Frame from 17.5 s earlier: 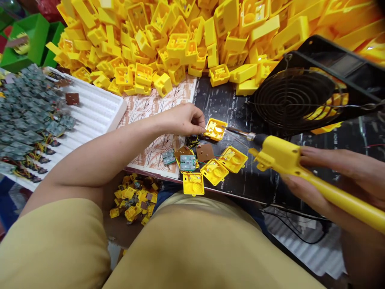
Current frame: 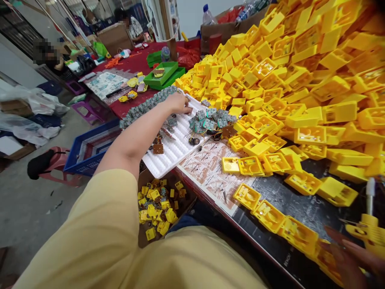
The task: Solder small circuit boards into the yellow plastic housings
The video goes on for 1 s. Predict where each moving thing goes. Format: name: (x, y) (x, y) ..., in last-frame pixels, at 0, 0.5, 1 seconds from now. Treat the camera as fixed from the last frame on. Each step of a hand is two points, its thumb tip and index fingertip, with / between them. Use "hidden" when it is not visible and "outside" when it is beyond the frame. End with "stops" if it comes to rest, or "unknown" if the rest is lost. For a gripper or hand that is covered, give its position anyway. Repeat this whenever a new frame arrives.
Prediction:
brown circuit board with wires: (187, 105) (212, 127) (267, 208)
left hand: (185, 109)/(186, 106) (229, 116)/(222, 107) (269, 203)/(275, 197)

